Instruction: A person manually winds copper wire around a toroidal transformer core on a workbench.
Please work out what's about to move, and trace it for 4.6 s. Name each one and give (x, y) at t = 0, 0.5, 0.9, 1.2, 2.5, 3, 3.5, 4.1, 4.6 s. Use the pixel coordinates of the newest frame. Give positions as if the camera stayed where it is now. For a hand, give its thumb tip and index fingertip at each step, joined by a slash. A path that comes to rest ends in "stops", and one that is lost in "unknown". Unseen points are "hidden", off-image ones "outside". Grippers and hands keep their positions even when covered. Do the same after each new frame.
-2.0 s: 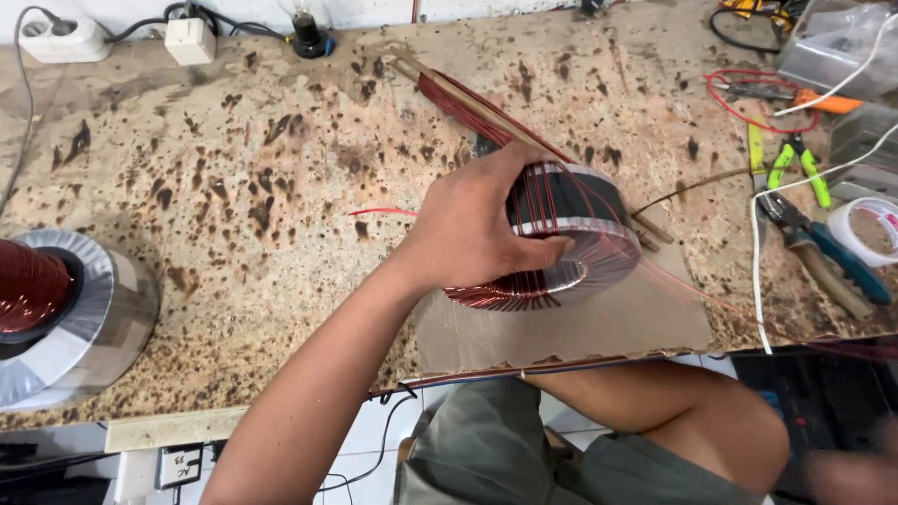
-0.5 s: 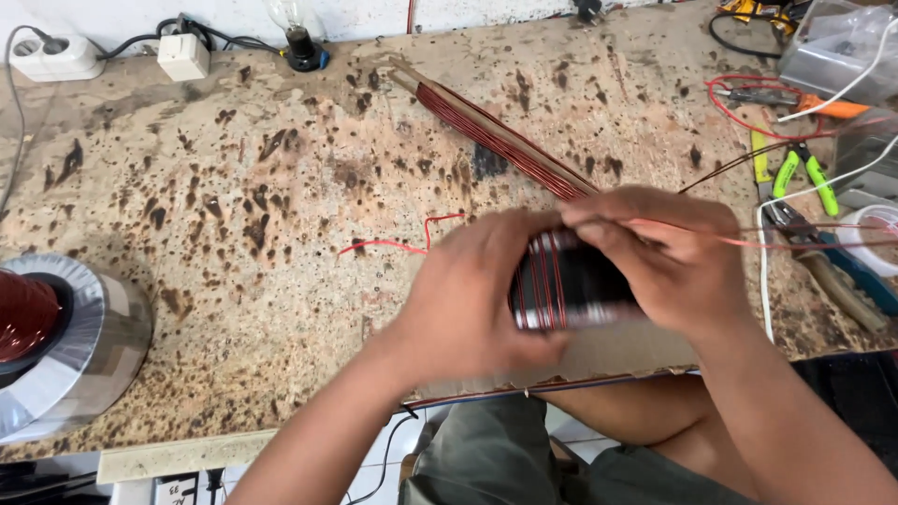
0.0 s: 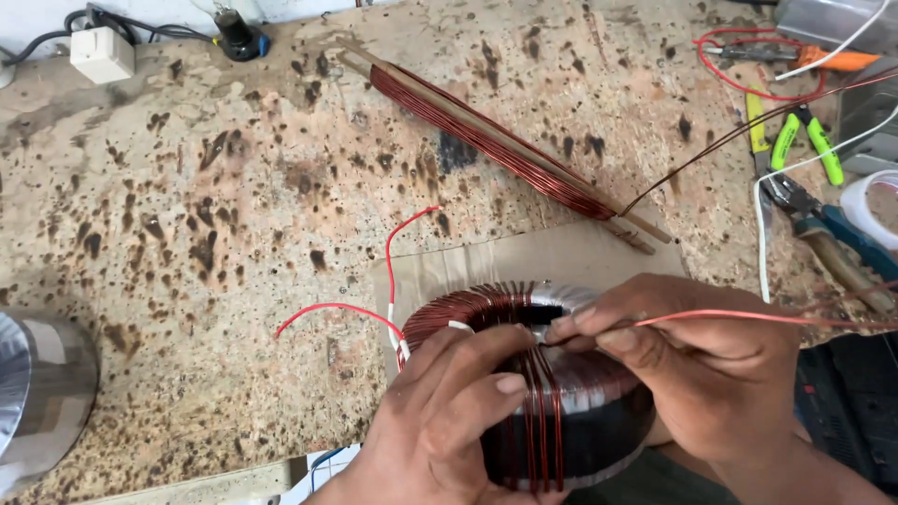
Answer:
toroidal transformer core with copper windings: (530, 386) (533, 364) (527, 362) (525, 352) (517, 316) (484, 261) (494, 275) (497, 282) (494, 288)
loose strand of copper wire: (688, 316) (674, 298) (685, 311) (702, 298) (566, 139) (485, 73) (482, 107) (484, 104) (500, 151)
left hand: (564, 487)/(508, 386) (581, 464)/(533, 315) (542, 456)/(539, 329) (518, 371)/(524, 321) (541, 370)/(465, 183) (491, 308)/(424, 138) (518, 329)/(415, 173) (496, 319)/(460, 226) (506, 308)/(467, 217)
right hand: (606, 334)/(592, 339) (595, 280)/(641, 275) (643, 308)/(654, 297) (625, 316)/(634, 312) (537, 194)/(509, 192) (472, 109)/(455, 100) (459, 132)/(444, 134) (471, 124)/(445, 154) (513, 209)/(468, 226)

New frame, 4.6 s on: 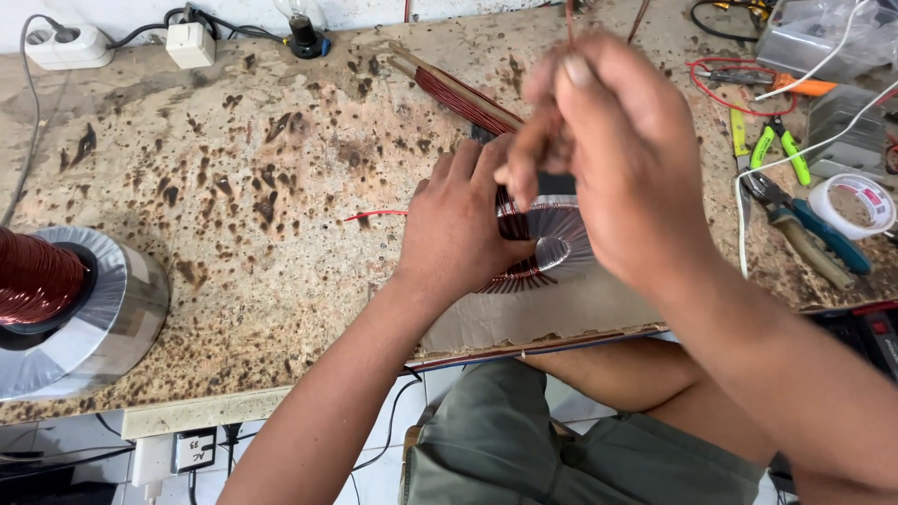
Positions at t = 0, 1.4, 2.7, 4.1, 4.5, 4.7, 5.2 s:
toroidal transformer core with copper windings: (522, 224) (543, 192) (536, 212) (499, 202) (522, 237) (524, 246) (552, 227)
wooden shuttle wound with copper wire: (491, 118) (491, 118) (491, 118) (892, 460) (621, 436) (606, 423) (524, 238)
loose strand of copper wire: (570, 31) (600, 289) (588, 353) (576, 346) (520, 431) (500, 444) (603, 422)
left hand: (530, 245)/(506, 162) (533, 247)/(535, 134) (525, 240)/(501, 142) (503, 176)/(457, 119) (524, 242)/(499, 172) (544, 262)/(521, 168) (566, 258)/(557, 160)
right hand: (568, 79)/(534, 107) (537, 310)/(525, 315) (681, 208)/(680, 200) outside/(895, 456) outside outside/(619, 498) (626, 194)/(576, 190)

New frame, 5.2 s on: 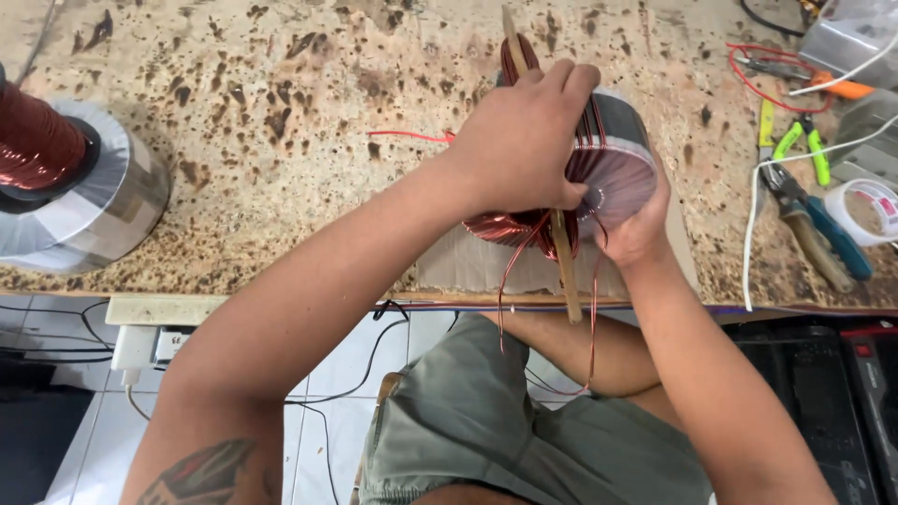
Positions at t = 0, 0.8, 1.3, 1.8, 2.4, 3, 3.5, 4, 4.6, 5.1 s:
toroidal transformer core with copper windings: (568, 168) (572, 156) (570, 158) (569, 157) (570, 155) (584, 131) (563, 118) (554, 147) (551, 163) (547, 164)
wooden shuttle wound with copper wire: (542, 161) (545, 140) (628, 45) stops
loose strand of copper wire: (582, 386) (582, 386) (541, 351) (622, 78) (610, 105) (547, 90) (539, 83) (587, 36) outside outside
left hand: (578, 196)/(587, 89) (561, 195)/(586, 88) (548, 204)/(575, 85) (551, 209)/(577, 83) (545, 199)/(569, 73) (585, 174)/(589, 75) (562, 133)/(563, 56) (561, 152)/(568, 61) (560, 154)/(565, 68) (555, 148)/(558, 64)
right hand: (647, 148)/(597, 140) (580, 142)/(561, 150) (621, 27)/(625, 33) outside/(629, 8) (607, 100)/(592, 115) outside outside unknown

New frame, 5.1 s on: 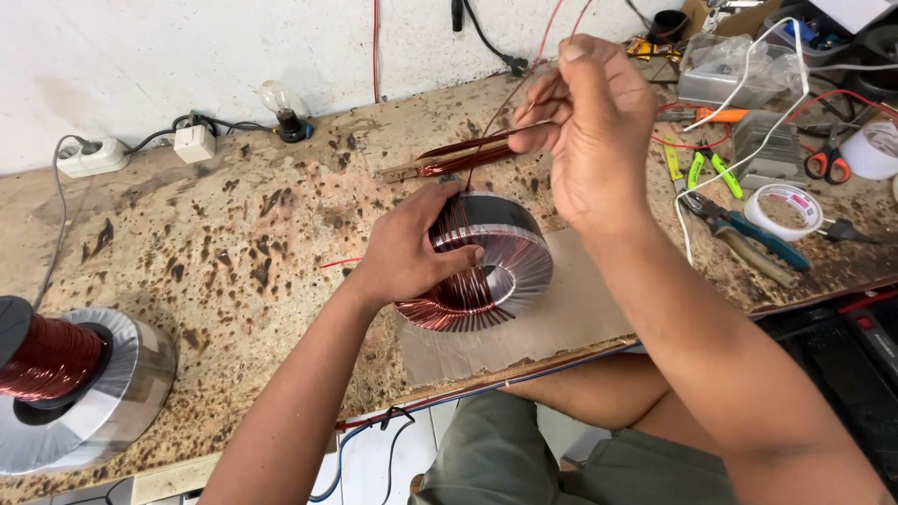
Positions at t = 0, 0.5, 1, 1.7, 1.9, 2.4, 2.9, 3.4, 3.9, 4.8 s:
loose strand of copper wire: (536, 67) (550, 88) (566, 81) (552, 140) (555, 168) (608, 147) (677, 131) (578, 164) (586, 215) (650, 274)
right hand: (564, 55)/(555, 56) (560, 85)/(578, 55) (527, 115)/(520, 120) (572, 139)/(602, 129) (568, 180)/(595, 182) (647, 149)/(625, 123) (737, 135)/(727, 133) (689, 179)/(756, 109) (753, 238)/(755, 269) (759, 219)/(766, 207)

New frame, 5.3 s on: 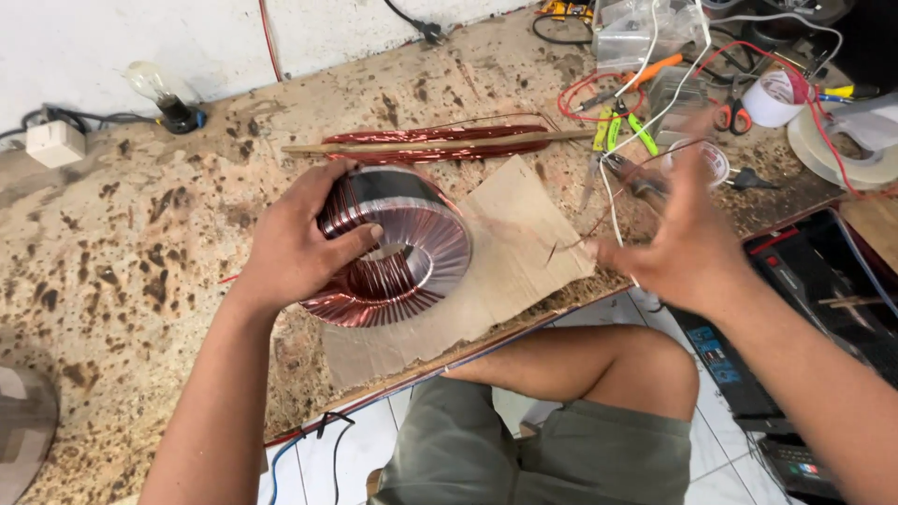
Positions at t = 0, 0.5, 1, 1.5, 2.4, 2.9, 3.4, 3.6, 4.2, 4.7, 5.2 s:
toroidal transformer core with copper windings: (389, 245) (391, 249) (386, 246) (382, 247) (379, 249) (379, 247) (374, 246) (372, 246) (366, 243) (367, 243) (371, 279)
loose strand of copper wire: (589, 236) (551, 248) (576, 227) (541, 272) (508, 252) hidden hidden hidden (413, 129) (427, 151) (448, 185)
left hand: (376, 232)/(351, 166) (376, 233)/(351, 167) (374, 231)/(348, 165) (376, 230)/(347, 165) (376, 231)/(348, 166) (376, 232)/(347, 167) (379, 231)/(347, 164) (377, 232)/(345, 165) (378, 236)/(344, 166) (372, 237)/(343, 167) (400, 311)/(338, 222)
right hand: (596, 243)/(657, 154) (663, 198)/(727, 115) (629, 272)/(693, 172) (661, 322)/(646, 232) (571, 253)/(566, 136) (563, 219)/(567, 111) (435, 344)/(424, 271) (399, 199)/(410, 183) (396, 147)/(378, 136) (364, 148)/(358, 131) (414, 207)/(411, 192)

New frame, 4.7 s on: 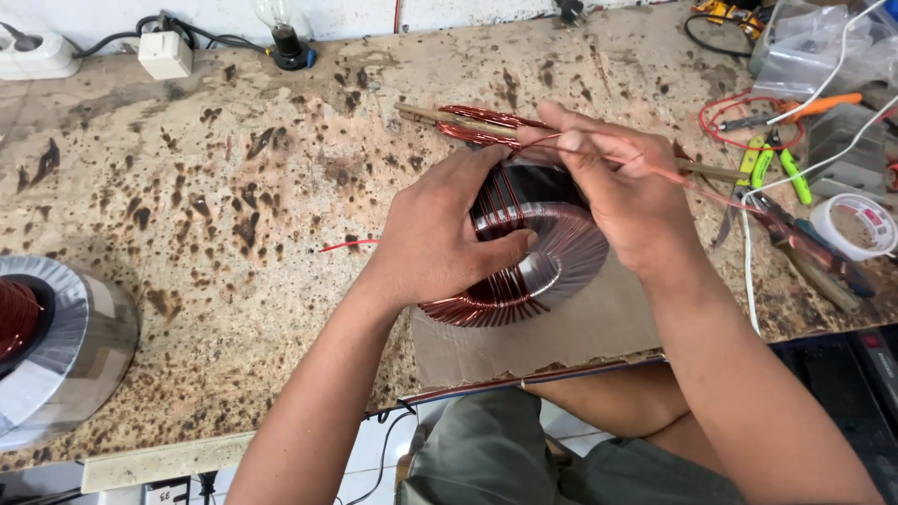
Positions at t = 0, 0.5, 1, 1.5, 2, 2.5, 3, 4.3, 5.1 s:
toroidal transformer core with copper windings: (515, 243) (538, 294) (542, 303) (550, 310) (555, 303) (537, 298) (523, 241) (503, 255) (530, 243)
loose strand of copper wire: (631, 157) (656, 205) (666, 255) (681, 246) (672, 268) (606, 291) (593, 88) (598, 175) (684, 374)
left hand: (525, 237)/(508, 150) (557, 335)/(519, 221) (513, 328)/(525, 310) (578, 367)/(542, 240) (585, 360)/(547, 239) (538, 342)/(520, 265) (528, 290)/(464, 124) (524, 274)/(517, 161) (532, 274)/(519, 165)
right hand: (563, 139)/(541, 113) (600, 220)/(599, 201) (645, 277)/(636, 237) (656, 214)/(627, 204) (619, 275)/(609, 238) (619, 283)/(596, 269) (551, 114)/(515, 129) (590, 202)/(555, 226) (625, 336)/(594, 391)

